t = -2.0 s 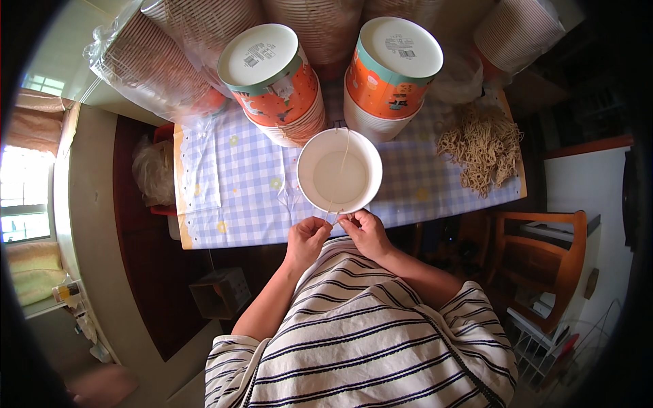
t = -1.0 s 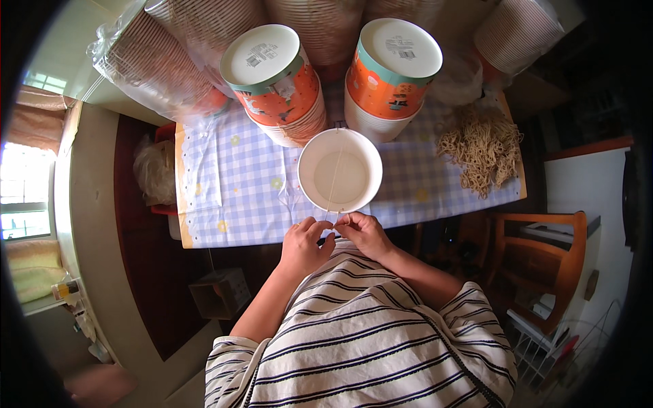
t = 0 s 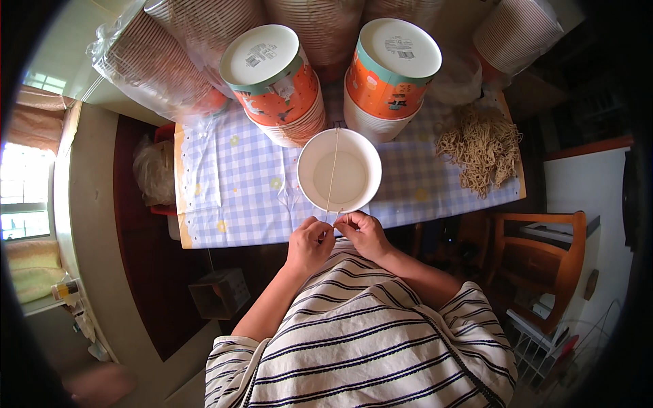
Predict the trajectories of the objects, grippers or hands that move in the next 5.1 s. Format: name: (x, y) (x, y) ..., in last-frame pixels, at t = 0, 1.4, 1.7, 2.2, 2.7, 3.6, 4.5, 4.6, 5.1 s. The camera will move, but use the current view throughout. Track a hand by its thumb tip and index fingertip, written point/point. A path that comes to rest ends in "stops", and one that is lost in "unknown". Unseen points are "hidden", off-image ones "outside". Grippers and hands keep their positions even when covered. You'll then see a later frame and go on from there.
orange printed paper bucket: (339, 170) (340, 171) (340, 172) (336, 175) (329, 174) (315, 180) (324, 203) (324, 203) (323, 209)
tan twine handle string: (333, 178) (333, 177) (335, 178) (332, 183) (323, 182) (354, 184) (370, 201) (372, 198) (341, 188)
right hand: (337, 226)/(336, 224) (340, 236)/(341, 230) (343, 238)/(343, 231) (350, 228)/(346, 221) (348, 225)/(345, 219) (375, 196)/(366, 205) (385, 167)/(379, 173) (390, 162)/(385, 167) (362, 209)/(362, 194)

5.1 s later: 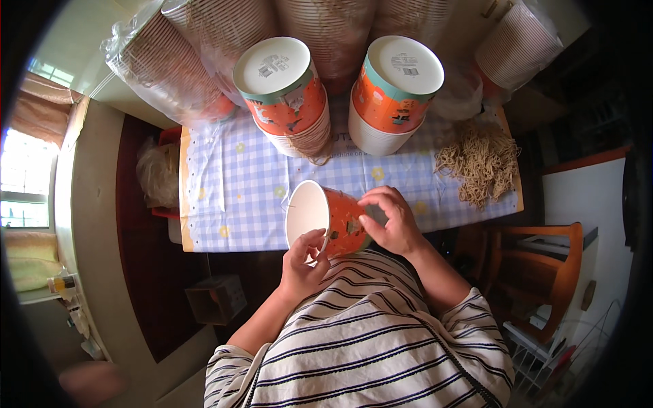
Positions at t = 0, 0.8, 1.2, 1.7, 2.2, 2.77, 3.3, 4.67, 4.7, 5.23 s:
tan twine handle string: (345, 198) (338, 205) (342, 203) (334, 206) (333, 205) (338, 205) (340, 204) (344, 205) stops
right hand: (364, 219)/(365, 204) (344, 243)/(349, 239) (341, 236)/(343, 230) (336, 242)/(338, 236) (338, 242)/(340, 239) (341, 239)/(343, 236) (337, 244)/(338, 239) (341, 247)/(343, 243) stops

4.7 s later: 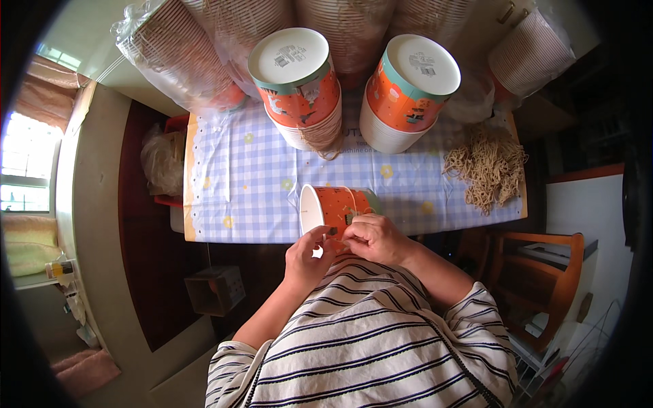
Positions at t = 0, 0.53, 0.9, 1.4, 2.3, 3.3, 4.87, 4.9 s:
orange printed paper bucket: (336, 212) (337, 209) (339, 206) (318, 199) (322, 202) (321, 204) (314, 186) (320, 184)
tan twine handle string: (353, 201) (356, 199) (343, 234) (355, 222) (328, 229) hidden hidden hidden
left hand: (329, 242)/(326, 226) (328, 241)/(325, 223) (331, 243)/(327, 227) (319, 236)/(326, 224) (322, 238)/(322, 229) (324, 238)/(324, 237) (324, 211)/(323, 211) (324, 212)/(324, 212)
right hand: (348, 242)/(351, 239) (349, 238)/(353, 235) (353, 235)/(354, 232) (366, 221)/(366, 214) (341, 234)/(344, 231) (345, 239)/(347, 235) (332, 233)/(337, 223) (334, 232)/(339, 222)

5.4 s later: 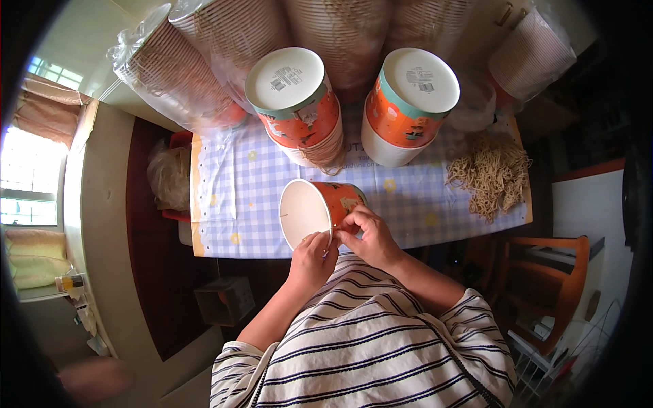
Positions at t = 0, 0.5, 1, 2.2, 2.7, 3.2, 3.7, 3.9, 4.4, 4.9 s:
orange printed paper bucket: (320, 211) (322, 212) (322, 215) (324, 212) (324, 212) (318, 223) (326, 212) (330, 74) (276, 73) (288, 92)
tan twine handle string: (336, 226) (333, 233) (332, 235) (344, 222) (337, 216) (324, 208) (337, 232) (284, 161) (272, 129) (293, 144)
left hand: (334, 242)/(334, 242) (331, 241)/(328, 233) (329, 239)/(323, 233) (328, 254)/(322, 230) (321, 253)/(322, 248) (307, 234)/(306, 234) (330, 278)/(327, 268) (323, 268)/(322, 261) (325, 261)/(327, 255) (323, 259)/(325, 253)
right hand: (339, 236)/(346, 228) (339, 237)/(343, 230) (337, 240)/(342, 236) (345, 228)/(350, 223) (345, 227)/(349, 212) (344, 240)/(360, 213) (393, 226)/(396, 212) (462, 116)/(463, 101) (332, 49)/(332, 50) (331, 63)/(330, 64)

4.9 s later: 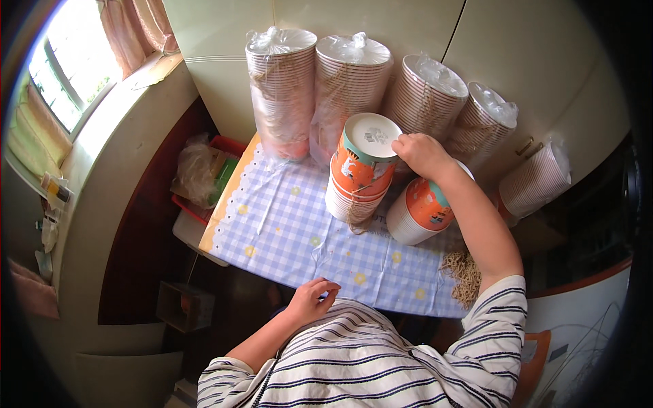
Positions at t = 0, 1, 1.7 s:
right hand: (404, 149)/(403, 149) (402, 158)/(401, 157) (390, 170)/(392, 158)

